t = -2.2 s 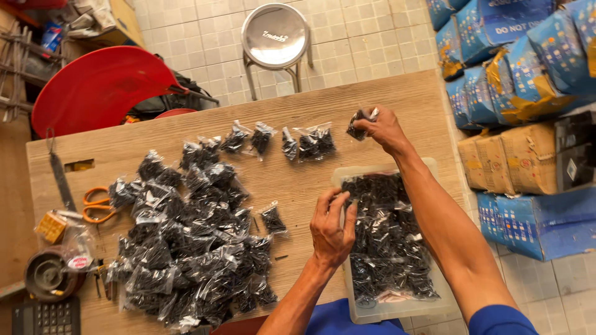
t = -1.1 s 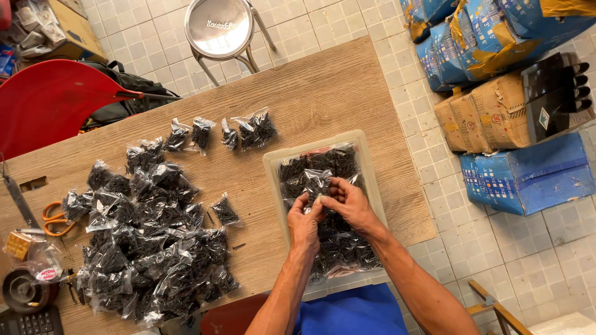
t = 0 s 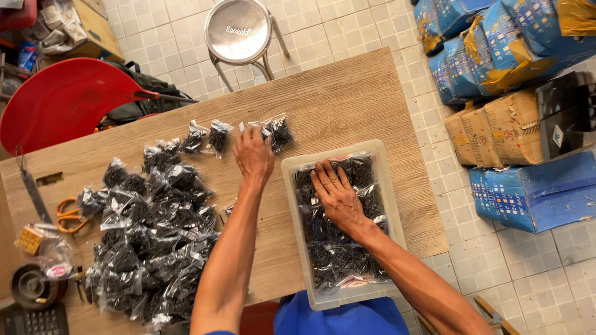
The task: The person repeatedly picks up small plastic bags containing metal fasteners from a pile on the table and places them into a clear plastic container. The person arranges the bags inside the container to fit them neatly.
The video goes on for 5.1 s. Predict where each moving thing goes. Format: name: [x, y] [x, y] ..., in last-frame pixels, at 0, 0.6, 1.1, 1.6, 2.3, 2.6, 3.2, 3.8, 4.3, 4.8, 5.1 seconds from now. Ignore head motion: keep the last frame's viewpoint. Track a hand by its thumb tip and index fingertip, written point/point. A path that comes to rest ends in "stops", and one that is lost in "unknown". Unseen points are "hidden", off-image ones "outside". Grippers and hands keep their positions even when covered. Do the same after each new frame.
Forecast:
small plastic bag of black fasteners: [264, 134] [267, 143] [262, 145] [329, 218] [345, 223] [355, 211] [344, 207] hidden hidden hidden hidden
small plastic bag of black fasteners: [280, 133] [280, 133] [280, 133] [280, 133] [280, 133] [280, 133] [280, 133] [280, 133] [280, 126] [260, 133] [316, 198]
left hand: [267, 138]/[262, 129] [270, 139]/[264, 131] [259, 145]/[257, 149] [320, 217]/[320, 208] [358, 229]/[351, 223] [353, 211]/[346, 208] [332, 197]/[326, 197] [276, 140]/[268, 141] [293, 135]/[263, 126] [281, 129]/[262, 128] [334, 210]/[324, 195]
right hand: [315, 190]/[312, 172] [326, 227]/[326, 210] [314, 233]/[312, 218] [332, 235]/[334, 222] [349, 238]/[351, 227] [357, 230]/[364, 217] [336, 218]/[340, 197] [322, 223]/[341, 191] [321, 227]/[339, 194] [329, 216]/[337, 193] [320, 226]/[331, 196]

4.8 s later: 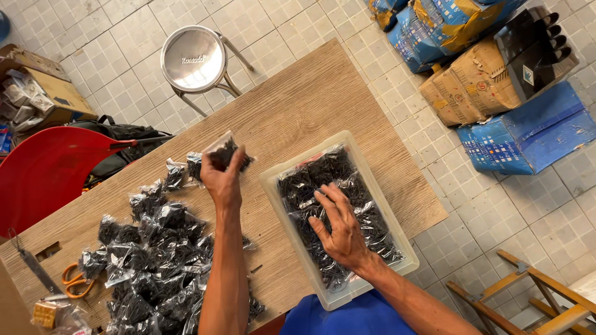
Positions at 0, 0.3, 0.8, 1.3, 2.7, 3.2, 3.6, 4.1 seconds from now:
small plastic bag of black fasteners: [226, 155] [294, 204] [303, 211] [307, 208] hidden hidden hidden hidden
small plastic bag of black fasteners: [221, 165] [221, 165] [221, 165] [221, 165] [281, 210] [328, 231] [341, 218] [339, 210]
left hand: [245, 147]/[228, 150] [314, 212]/[302, 199] [317, 213]/[293, 203] [309, 226]/[295, 201] [297, 235]/[286, 208] [349, 248]/[336, 214] [337, 230]/[333, 218] [343, 225]/[327, 205]
right hand: [312, 218]/[315, 193] [305, 230]/[310, 198] [331, 231]/[335, 217] [317, 226]/[310, 211] [299, 211]/[302, 175] [328, 222]/[329, 221] [349, 198]/[346, 208] [341, 217]/[345, 203]

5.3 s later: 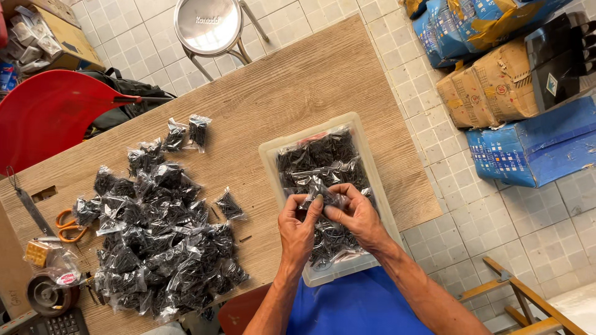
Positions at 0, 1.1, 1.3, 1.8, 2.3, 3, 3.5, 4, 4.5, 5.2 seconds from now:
small plastic bag of black fasteners: [323, 195] [323, 203] [332, 191] [322, 206] [332, 204] [336, 208] [332, 207] [334, 206] [332, 204] [335, 201]
left hand: [322, 199]/[317, 200] [313, 197]/[305, 179] [339, 210]/[309, 181] [330, 224]/[323, 200] [328, 211]/[325, 212] [300, 190]/[310, 191] [305, 192]/[319, 188] [330, 202]/[314, 184] [337, 208]/[329, 207] [322, 201]/[326, 207]
right hand: [323, 211]/[328, 191] [320, 212]/[320, 198] [329, 204]/[328, 192] [329, 210]/[332, 189] [332, 212]/[336, 191] [342, 216]/[346, 190] [342, 200]/[346, 186] [334, 218]/[340, 183] [338, 200]/[346, 174] [341, 198]/[342, 181]

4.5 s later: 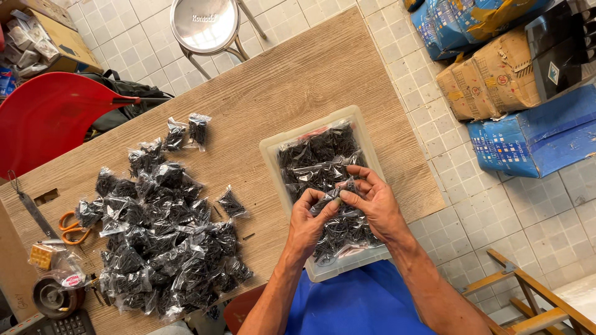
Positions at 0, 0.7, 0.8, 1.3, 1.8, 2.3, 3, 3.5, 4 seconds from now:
small plastic bag of black fasteners: [334, 197] [337, 195] [335, 193] [335, 190] [332, 192] [335, 191] [332, 184] [329, 186] [338, 193]
left hand: [339, 202]/[331, 201] [324, 195]/[328, 201] [331, 200]/[331, 200] [342, 197]/[334, 198] [323, 191]/[325, 201] [328, 193]/[326, 202] [322, 185]/[325, 198] [341, 201]/[335, 192] [331, 199]/[329, 200]
right hand: [340, 194]/[348, 168] [343, 192]/[343, 175] [342, 192]/[346, 175] [338, 193]/[342, 172] [335, 193]/[344, 179] [339, 187]/[348, 176] [329, 203]/[338, 187] [342, 204]/[349, 169] [339, 207]/[342, 171]

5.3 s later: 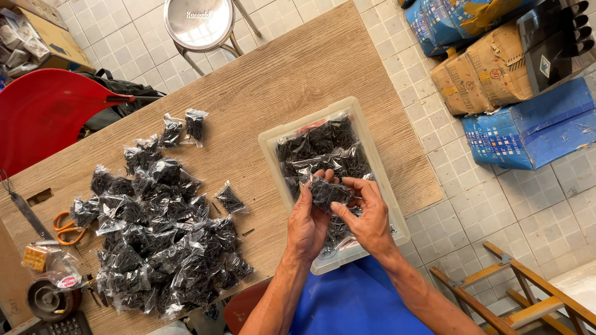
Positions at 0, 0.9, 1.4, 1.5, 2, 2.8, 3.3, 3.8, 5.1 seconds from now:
small plastic bag of black fasteners: [329, 193] [322, 187] [319, 187] [318, 187] [318, 190] [317, 187] [314, 188] [320, 197] [326, 190]
left hand: [304, 187]/[321, 171] [310, 192]/[326, 183] [296, 188]/[316, 185] [295, 188]/[315, 187] [300, 189]/[321, 189] [289, 187]/[306, 192] [311, 184]/[322, 201] [305, 193]/[309, 179] [336, 194]/[324, 178]
right hand: [331, 204]/[344, 181] [324, 205]/[337, 186] [335, 201]/[334, 203] [332, 204]/[331, 206] [325, 210]/[335, 206] [334, 205]/[340, 204] [326, 212]/[326, 211] [326, 208]/[331, 200] [342, 194]/[341, 191]

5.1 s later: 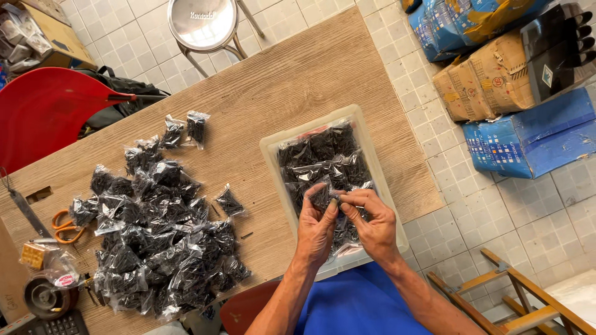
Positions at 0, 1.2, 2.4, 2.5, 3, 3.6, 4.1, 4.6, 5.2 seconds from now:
small plastic bag of black fasteners: [325, 197] [337, 194] [339, 202] [341, 202] [338, 205] [335, 200] [332, 207] [339, 203] [337, 204]
left hand: [335, 201]/[324, 185] [332, 195]/[331, 185] [338, 206]/[333, 187] [340, 207]/[336, 188] [318, 198]/[327, 178] [312, 201]/[330, 174] [304, 192]/[324, 173] [342, 205]/[327, 177] [336, 201]/[324, 181]
right hand: [341, 203]/[340, 199] [353, 204]/[357, 196] [353, 212]/[362, 184] [357, 209]/[366, 187] [346, 224]/[353, 216] [343, 219]/[347, 218] [342, 229]/[347, 232] [362, 208]/[363, 213] [354, 210]/[358, 202]

